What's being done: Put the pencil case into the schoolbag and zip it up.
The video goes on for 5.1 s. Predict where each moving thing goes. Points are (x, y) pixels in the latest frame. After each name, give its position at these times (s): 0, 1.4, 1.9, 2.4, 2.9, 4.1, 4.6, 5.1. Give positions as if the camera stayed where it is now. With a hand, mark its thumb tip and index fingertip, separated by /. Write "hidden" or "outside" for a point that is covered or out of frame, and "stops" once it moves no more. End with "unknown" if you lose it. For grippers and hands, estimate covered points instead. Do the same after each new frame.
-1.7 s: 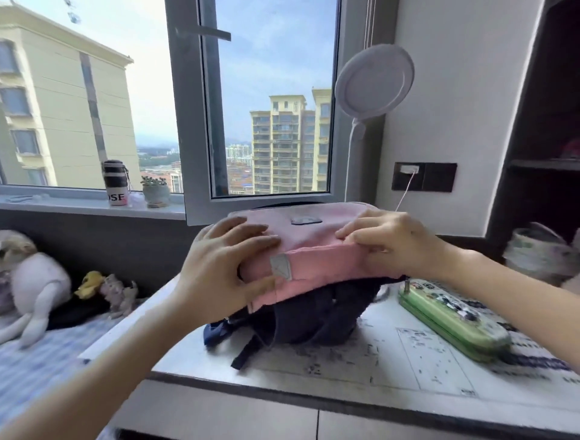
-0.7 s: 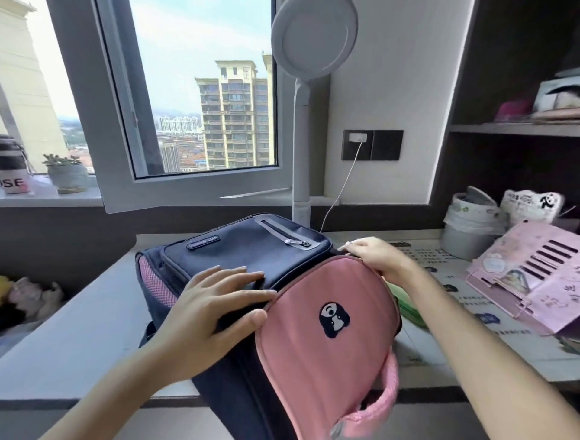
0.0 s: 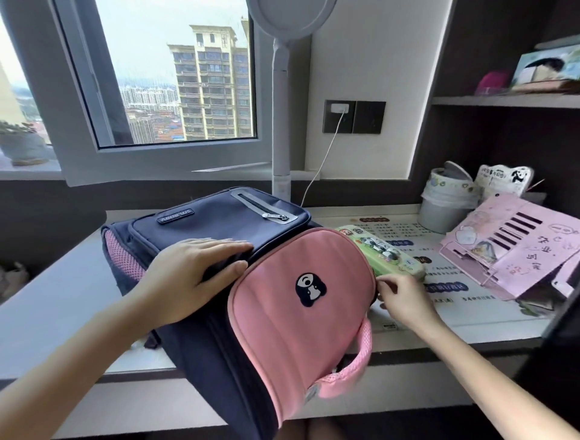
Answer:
navy and pink schoolbag: (245, 295) (223, 297) (224, 283) (243, 287) (256, 287) (234, 270) (226, 274) (231, 274)
green pencil case: (383, 254) (383, 254) (383, 254) (383, 254) (377, 255) (276, 280) (259, 277) (259, 277)
left hand: (246, 265)/(254, 247) (201, 216)/(201, 245) (215, 206)/(216, 224) (275, 252)/(273, 224) (263, 231)/(275, 198) (238, 185)/(246, 172) (243, 233)/(239, 205) (184, 302)/(181, 306)
right hand: (379, 281)/(369, 278) (237, 247)/(219, 256) (304, 398)/(291, 409) (366, 352)/(369, 347) (372, 269)/(384, 237) (273, 303)/(274, 256) (306, 307)/(299, 295) (447, 365)/(401, 343)

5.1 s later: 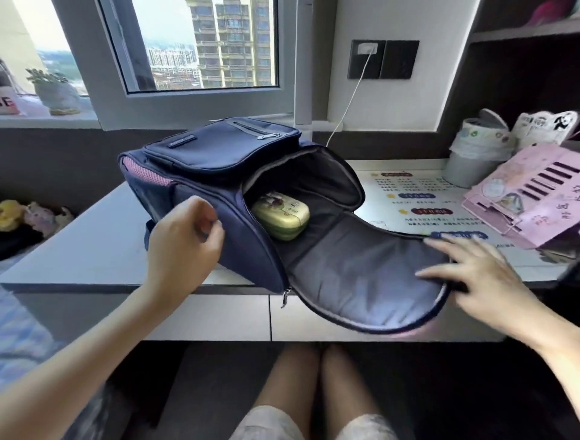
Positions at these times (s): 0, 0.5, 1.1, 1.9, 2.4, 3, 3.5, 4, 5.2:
navy and pink schoolbag: (254, 209) (235, 205) (240, 195) (237, 186) (236, 195) (228, 195) (245, 200) (255, 215) (246, 214)
left hand: (213, 222)/(211, 224) (295, 303)/(278, 302) (270, 273)/(253, 256) (257, 256)/(230, 239) (249, 268)/(238, 260) (252, 191)/(215, 197) (240, 224)/(209, 231) (323, 155)/(318, 158) (223, 149)/(206, 130)
right hand: (455, 294)/(413, 274) (301, 171)/(300, 139) (287, 265)/(270, 258) (248, 233)/(255, 238) (220, 167)/(230, 168) (202, 144)/(223, 155) (331, 137)/(335, 151) (344, 165)/(356, 168) (347, 222)/(345, 242)

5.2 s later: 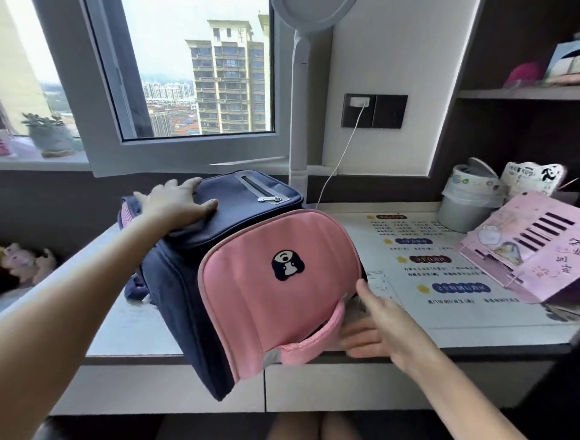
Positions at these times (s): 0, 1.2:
navy and pink schoolbag: (240, 272) (132, 245)
left hand: (217, 202)/(201, 181) (105, 270)/(78, 247)
right hand: (348, 283)/(345, 304) (201, 196)/(206, 225)

